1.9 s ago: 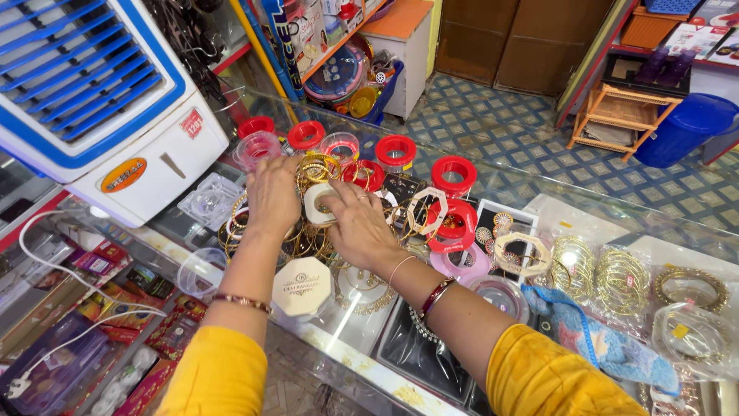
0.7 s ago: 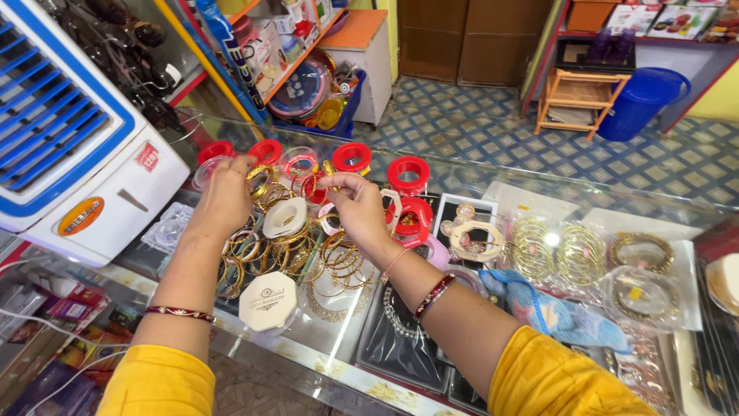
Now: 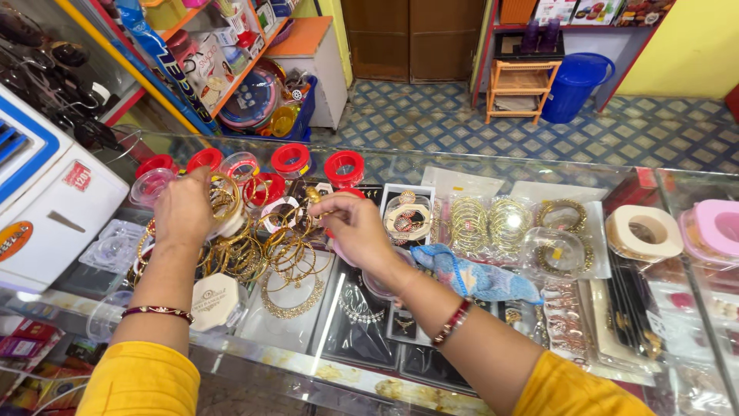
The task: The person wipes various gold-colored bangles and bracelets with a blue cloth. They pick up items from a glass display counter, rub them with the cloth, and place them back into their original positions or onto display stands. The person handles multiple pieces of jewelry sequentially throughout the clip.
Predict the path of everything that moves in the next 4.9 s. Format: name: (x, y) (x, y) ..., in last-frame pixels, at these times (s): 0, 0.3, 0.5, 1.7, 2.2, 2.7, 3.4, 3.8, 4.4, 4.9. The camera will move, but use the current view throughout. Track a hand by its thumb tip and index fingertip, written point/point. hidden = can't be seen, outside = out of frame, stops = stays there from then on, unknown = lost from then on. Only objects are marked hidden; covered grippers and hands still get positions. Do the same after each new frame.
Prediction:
blue cloth: (479, 277) (479, 277) (479, 277) (456, 231) (475, 217) (480, 212) (480, 213) (491, 213) stops
wide gold bangle: (222, 199) (300, 201) (340, 211) hidden (449, 228) (455, 222) (436, 224) (449, 235) (446, 229) (453, 222)
wide gold bangle: (314, 201) (408, 204) (436, 211) hidden hidden hidden hidden hidden hidden hidden
left hand: (204, 185)/(207, 176) (285, 176)/(285, 183) (322, 193)/(333, 195) (422, 237)/(422, 246) (448, 242)/(451, 255) (451, 238)/(453, 256) (448, 237)/(460, 247) (454, 237)/(465, 248) (456, 235)/(462, 247) (461, 237)/(467, 247)
right hand: (324, 220)/(313, 213) (410, 214)/(397, 202) (440, 218)/(427, 198) (441, 255)/(432, 222) (470, 234)/(466, 208) (468, 231)/(467, 206) (474, 237)/(467, 212) (476, 229)/(472, 201) (477, 235)/(469, 207) (479, 229)/(471, 204)

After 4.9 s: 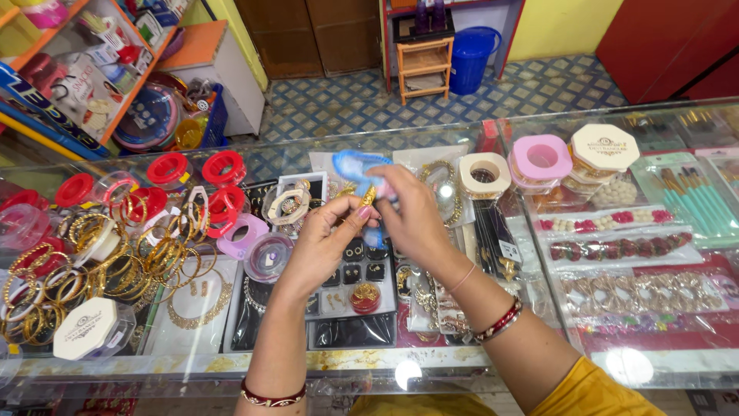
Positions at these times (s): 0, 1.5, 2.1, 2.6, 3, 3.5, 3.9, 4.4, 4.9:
blue cloth: (363, 179) (431, 107) (395, 70) (429, 148) (429, 239) (434, 260) (433, 257) (422, 250) (422, 190)
wide gold bangle: (367, 199) (418, 203) stops
wide gold bangle: hidden (357, 209) (357, 209) (356, 201) (364, 204) (352, 204) (352, 204) (361, 201) (376, 191)
left hand: (367, 210)/(377, 219) (430, 214)/(424, 193) (411, 136)/(375, 93) (358, 199)/(351, 181) (378, 238)/(370, 191) (411, 243)/(406, 196) (410, 242)/(402, 229) (367, 229)/(351, 198) (370, 205)/(364, 204)
right hand: (384, 199)/(372, 177) (442, 91)/(441, 85) (408, 53)/(406, 50) (436, 143)/(428, 124) (432, 237)/(419, 214) (442, 263)/(428, 248) (444, 262)/(427, 244) (441, 265)/(430, 247) (420, 211)/(417, 174)

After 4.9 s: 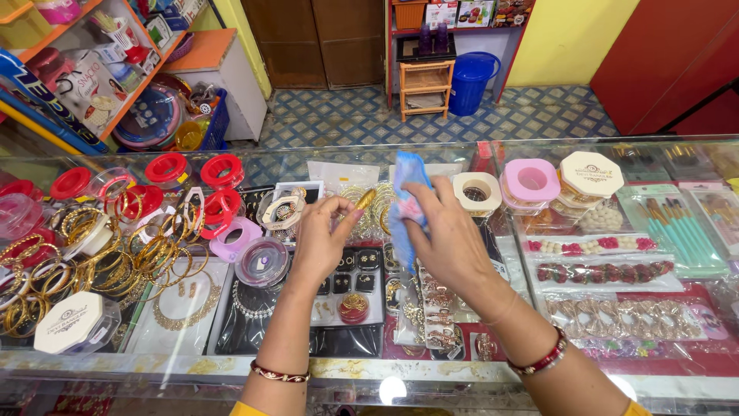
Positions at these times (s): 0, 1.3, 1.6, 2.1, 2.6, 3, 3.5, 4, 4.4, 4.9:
blue cloth: (408, 202) (349, 161) (356, 168) (350, 169) (341, 169) (346, 164) (348, 161) (354, 240) (409, 229) (483, 273)
wide gold bangle: (365, 201) (346, 198) (348, 196) (347, 203) (346, 210) (349, 209) (347, 203) (350, 185) (355, 178) (403, 213)
left hand: (358, 214)/(353, 213) (346, 184)/(356, 199) (345, 187)/(357, 201) (343, 189)/(357, 205) (346, 191)/(359, 207) (346, 190)/(362, 210) (349, 193)/(363, 207) (349, 197)/(361, 209) (354, 199)/(366, 205) (401, 237)/(399, 232)
right hand: (405, 223)/(403, 187) (361, 187)/(355, 166) (361, 189)/(354, 169) (363, 194)/(354, 173) (362, 194)/(351, 174) (361, 192)/(352, 172) (359, 192)/(351, 171) (355, 195)/(358, 209) (410, 209)/(409, 201) (468, 266)/(474, 237)

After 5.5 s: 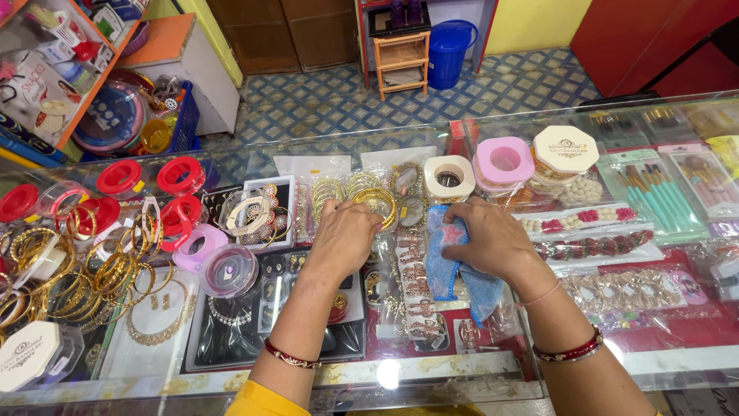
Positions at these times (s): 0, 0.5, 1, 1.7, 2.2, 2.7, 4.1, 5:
blue cloth: (462, 260) (439, 282) (439, 282) (439, 282) (439, 282) (439, 282) (439, 282) (313, 273)
wide gold bangle: (375, 211) (375, 211) (366, 210) (325, 234) stops
wide gold bangle: (374, 206) (365, 207) (364, 206) (323, 230) stops
pink bangle box lid: (199, 247) (199, 247) (199, 247) (199, 247) (199, 247) (199, 247) (214, 251) (324, 253)
left hand: (378, 225)/(379, 229) (374, 232)/(342, 180) (373, 226)/(351, 192) (304, 231)/(282, 191) (162, 290)/(125, 263) (145, 302)/(110, 277) (165, 249)/(204, 215) (297, 226)/(341, 229)
right hand: (447, 255)/(450, 221) (397, 232)/(399, 191) (390, 241)/(387, 201) (321, 245)/(296, 207) (205, 296)/(168, 269) (207, 293)/(168, 271) (222, 256)/(220, 250) (339, 283)/(319, 247)

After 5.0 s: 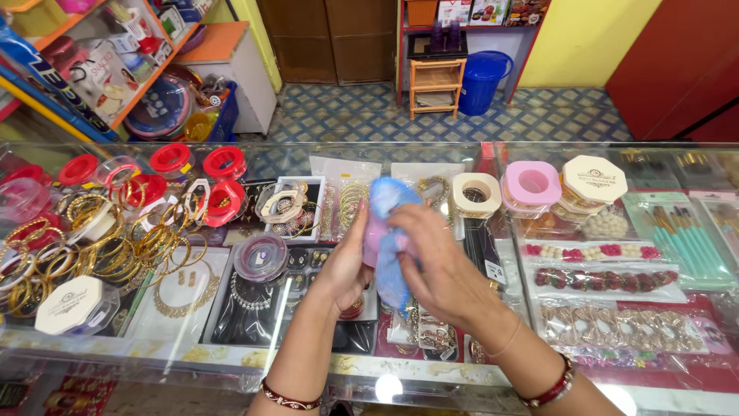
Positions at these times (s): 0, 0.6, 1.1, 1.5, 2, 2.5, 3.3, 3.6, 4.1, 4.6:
blue cloth: (393, 237) (402, 252) (409, 239) (406, 234) (408, 218) (416, 228) (420, 220) (424, 213) (424, 218) (419, 230)
pink bangle box lid: (376, 237) (389, 235) (391, 225) (389, 216) (384, 219) (370, 210) (378, 199) (383, 209) (402, 206) (398, 202)
left hand: (360, 206)/(395, 216) (380, 219)/(398, 196) (379, 209)/(398, 193) (376, 205)/(396, 189) (377, 204)/(392, 188) (342, 188)/(378, 173) (357, 193)/(375, 196) (367, 200)/(375, 210) (398, 210)/(401, 207) (390, 208)/(396, 193)
right hand: (404, 256)/(394, 218) (411, 243)/(400, 216) (418, 229)/(406, 205) (415, 219)/(405, 194) (414, 223)/(403, 200) (432, 217)/(427, 201) (425, 226)/(425, 200) (427, 213)/(420, 190) (417, 223)/(423, 210) (407, 229)/(418, 216)

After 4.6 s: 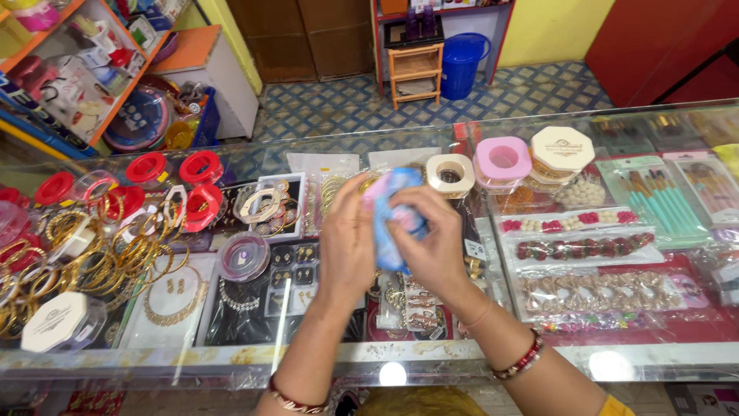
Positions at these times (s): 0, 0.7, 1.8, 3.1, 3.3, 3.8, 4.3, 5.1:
blue cloth: (397, 217) (454, 280) (454, 280) (454, 280) (454, 280) (454, 280) (454, 280) (342, 280)
pink bangle box lid: (375, 191) (351, 190) (388, 200) (421, 177) (424, 174) (422, 176) (434, 181) (434, 181)
clear plastic bangle box base: hidden (418, 212) (393, 220) (417, 201) (418, 197) (418, 197) (432, 202) (432, 202)
left hand: (368, 198)/(373, 182) (330, 193)/(328, 188) (374, 192)/(376, 193) (406, 197)/(401, 176) (407, 196)/(403, 174) (407, 196)/(397, 173) (403, 199)/(375, 170) (300, 254)/(274, 216)
right hand: (388, 218)/(397, 203) (433, 237)/(449, 196) (400, 234)/(389, 181) (419, 221)/(417, 155) (416, 220)/(440, 159) (417, 217)/(439, 160) (424, 253)/(434, 197) (362, 240)/(357, 222)

